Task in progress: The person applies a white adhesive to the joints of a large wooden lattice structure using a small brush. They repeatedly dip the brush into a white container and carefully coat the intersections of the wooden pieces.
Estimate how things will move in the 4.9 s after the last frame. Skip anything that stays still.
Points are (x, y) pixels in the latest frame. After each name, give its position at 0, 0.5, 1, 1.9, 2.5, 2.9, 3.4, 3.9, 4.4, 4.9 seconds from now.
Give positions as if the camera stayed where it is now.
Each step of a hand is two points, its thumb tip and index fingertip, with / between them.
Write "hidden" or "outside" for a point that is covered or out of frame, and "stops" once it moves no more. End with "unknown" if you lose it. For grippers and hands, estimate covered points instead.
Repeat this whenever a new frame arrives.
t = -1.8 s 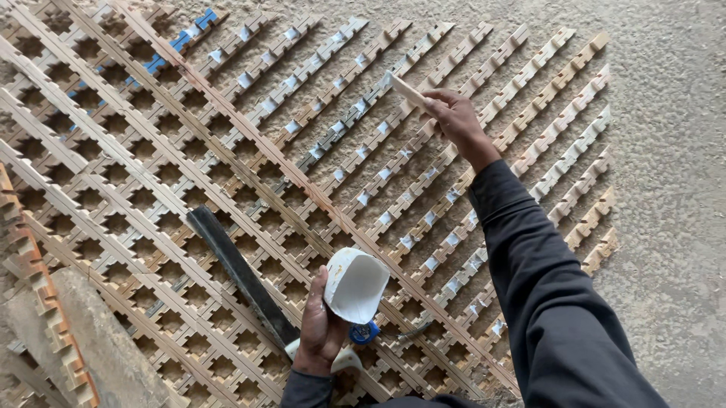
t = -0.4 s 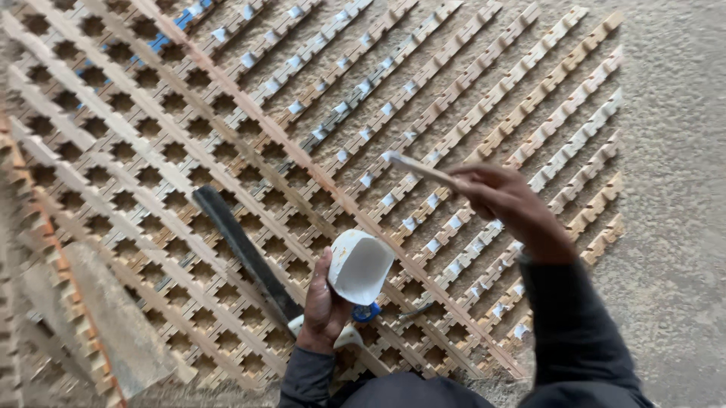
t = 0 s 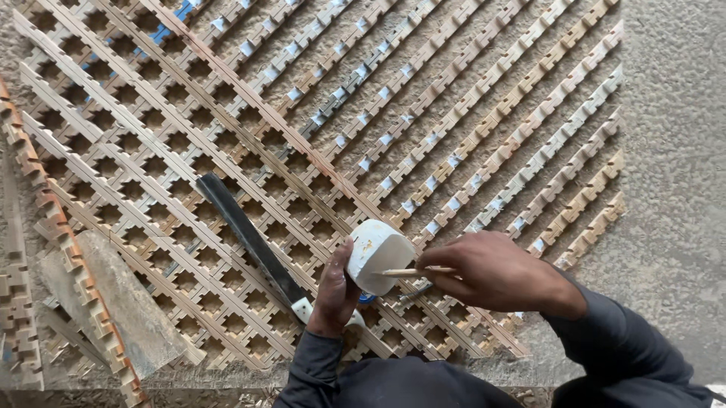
white plastic glue container: (380, 257) (388, 257) (370, 253) (371, 252) (406, 276) (410, 280) (401, 276) (399, 272) (397, 271) (426, 288)
flat wooden glue applicator stick: (415, 272) (417, 285) (478, 116) (438, 140) (434, 295) (439, 309) (499, 157) (477, 134) (472, 229) (449, 312)
left hand: (347, 239)/(372, 235) (357, 237)/(384, 239) (339, 233)/(367, 233) (341, 230)/(368, 227) (375, 244)/(408, 255) (383, 262)/(406, 272) (368, 246)/(400, 250) (368, 247)/(396, 249) (363, 245)/(396, 243) (398, 264)/(422, 266)
right hand: (430, 277)/(409, 269) (423, 287)/(417, 285) (501, 124)/(486, 116) (460, 162)/(452, 145) (451, 298)/(427, 287) (454, 307)/(433, 305) (524, 177)/(509, 162) (484, 152)/(482, 141) (514, 241)/(490, 236) (475, 316)/(446, 307)

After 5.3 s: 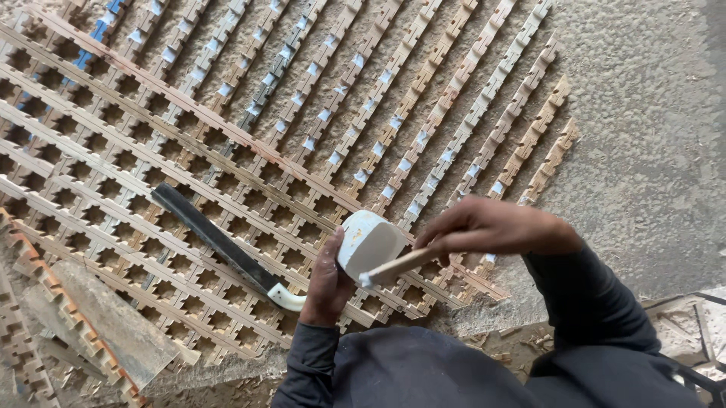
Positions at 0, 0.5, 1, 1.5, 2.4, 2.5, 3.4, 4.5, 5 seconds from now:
white plastic glue container: (371, 246) (362, 245) (361, 247) (370, 250) (378, 251) (381, 253) (371, 252) (368, 259) (370, 260)
flat wooden glue applicator stick: (402, 264) (443, 111) (429, 124) (471, 134) (443, 257) (432, 276) (417, 302) (493, 144) (524, 168)
left hand: (336, 228)/(361, 228) (329, 222)/(358, 221) (328, 225)/(358, 224) (339, 229)/(366, 224) (344, 231)/(370, 224) (350, 233)/(373, 229) (331, 255)/(365, 228) stops
right hand: (428, 248)/(406, 256) (457, 123)/(451, 108) (447, 137)/(437, 124) (480, 152)/(477, 138) (484, 260)/(461, 258) (465, 275)/(443, 272) (452, 310)/(424, 298) (506, 164)/(505, 155) (539, 188)/(532, 172)

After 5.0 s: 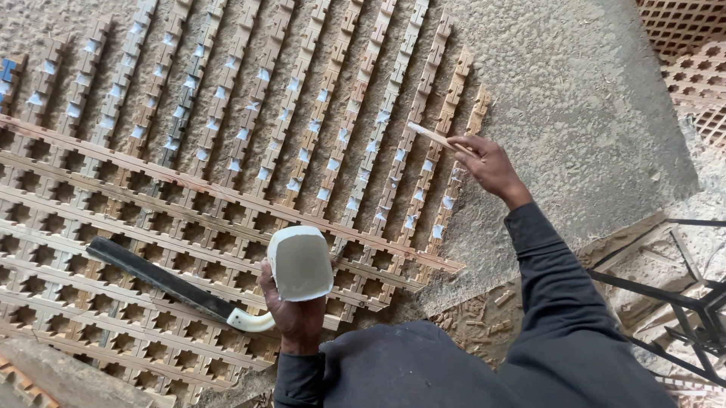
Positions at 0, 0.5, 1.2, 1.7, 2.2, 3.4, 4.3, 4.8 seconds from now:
white plastic glue container: (299, 263) (304, 262) (304, 263) (336, 260) (346, 267) (339, 267) (360, 267) (365, 274)
flat wooden glue applicator stick: (439, 139) (436, 152) (438, 169) (373, 280) (357, 275) (463, 147) (395, 284) (377, 284)
left hand: (261, 266)/(293, 240) (264, 265)/(296, 240) (263, 265)/(296, 239) (297, 252)/(324, 233) (312, 257)/(339, 242) (303, 255)/(326, 240) (326, 249)/(354, 241) (340, 257)/(364, 251)
right hand: (456, 156)/(447, 141) (452, 167)/(444, 156) (459, 169)/(444, 171) (406, 268)/(388, 269) (371, 280)/(373, 283) (478, 166)/(479, 156) (417, 277)/(406, 280) (397, 279)/(391, 284)

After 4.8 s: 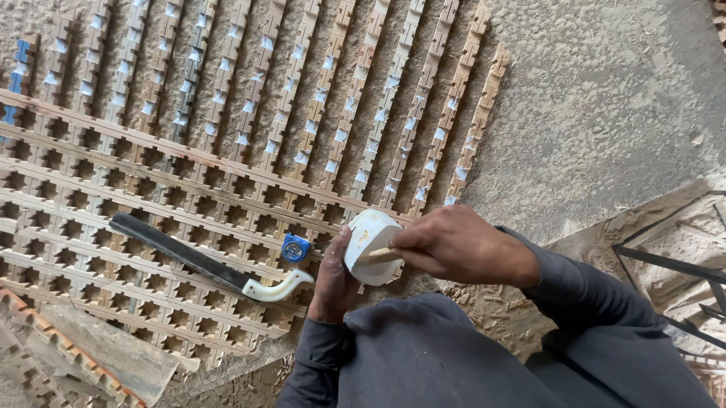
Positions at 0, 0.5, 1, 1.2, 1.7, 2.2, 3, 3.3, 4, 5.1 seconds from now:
white plastic glue container: (373, 246) (360, 244) (367, 244) (366, 243) (365, 240) (366, 241) (349, 234) (319, 218) (281, 216) (284, 216)
flat wooden glue applicator stick: (383, 255) (474, 165) (515, 128) (508, 125) (484, 177) (381, 247) (366, 199) (295, 11) outside outside
left hand: (348, 229)/(372, 223) (327, 226)/(353, 220) (332, 227)/(355, 215) (332, 227)/(353, 216) (333, 221)/(358, 216) (335, 223)/(361, 219) (314, 212)/(344, 207) (283, 206)/(310, 196) (244, 209)/(275, 196) (247, 209)/(278, 196)
right hand: (404, 249)/(398, 255) (515, 172)/(500, 159) (531, 147)/(527, 133) (524, 148)/(523, 138) (525, 180)/(510, 172) (408, 243)/(397, 243) (396, 163)/(381, 175) (322, 11)/(310, 8) outside (239, 12)/(232, 2)

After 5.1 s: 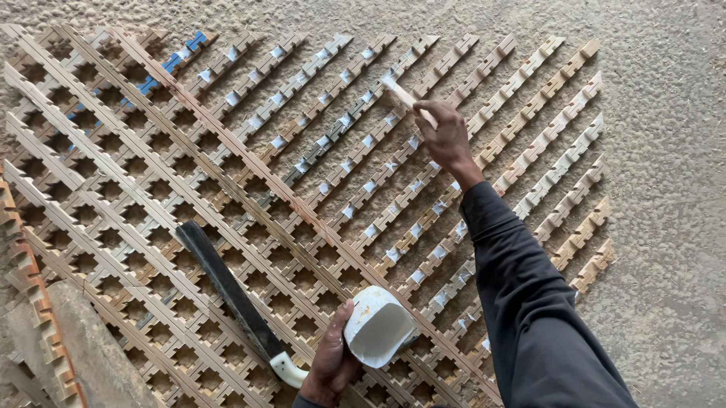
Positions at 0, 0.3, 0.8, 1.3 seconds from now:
flat wooden glue applicator stick: (410, 101) (407, 145) (396, 347) (411, 363)
left hand: (348, 303)/(373, 295) (334, 297)/(363, 287) (339, 298)/(369, 288) (358, 307)/(386, 303)
right hand: (416, 119)/(415, 108) (435, 167)/(422, 155) (427, 345)/(406, 337) (437, 349)/(419, 350)

